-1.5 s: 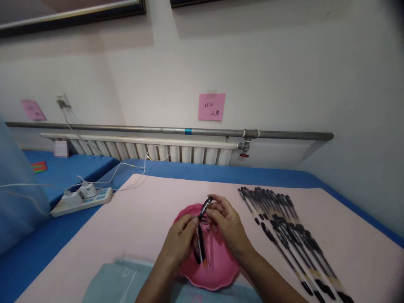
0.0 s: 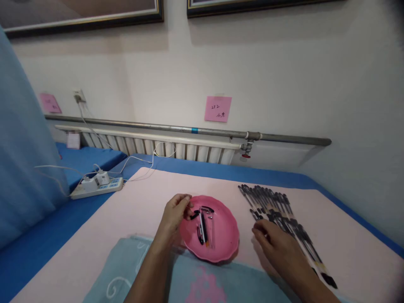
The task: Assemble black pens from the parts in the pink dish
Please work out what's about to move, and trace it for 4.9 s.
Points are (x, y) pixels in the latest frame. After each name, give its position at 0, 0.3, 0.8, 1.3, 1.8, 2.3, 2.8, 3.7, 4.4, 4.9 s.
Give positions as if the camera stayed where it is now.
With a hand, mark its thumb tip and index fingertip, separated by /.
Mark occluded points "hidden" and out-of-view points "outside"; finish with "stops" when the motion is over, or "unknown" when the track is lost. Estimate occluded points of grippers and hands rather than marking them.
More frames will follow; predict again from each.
black ink refill: (205, 227) (205, 227) (205, 219) (202, 215) (181, 192) (182, 191) (182, 192) (196, 197) (195, 199) (175, 191)
clear pen barrel: (212, 231) (212, 231) (212, 231) (217, 221) (215, 220) (215, 220) (214, 218) (208, 213) (197, 202) (178, 193)
left hand: (192, 196)/(192, 198) (198, 204)/(197, 208) (207, 226)/(207, 223) (205, 220)/(203, 222) (189, 191)/(183, 191) (188, 190)/(183, 191) (188, 191)/(183, 192) (199, 196)/(199, 198) (200, 201)/(198, 200) (183, 193)/(178, 193)
right hand: (257, 228)/(256, 234) (222, 218)/(217, 224) (215, 224)/(208, 221) (219, 216)/(211, 212) (212, 213)/(206, 216) (213, 215)/(206, 218) (212, 215)/(207, 217) (208, 214)/(203, 216) (219, 202)/(216, 207) (203, 212)/(195, 214)

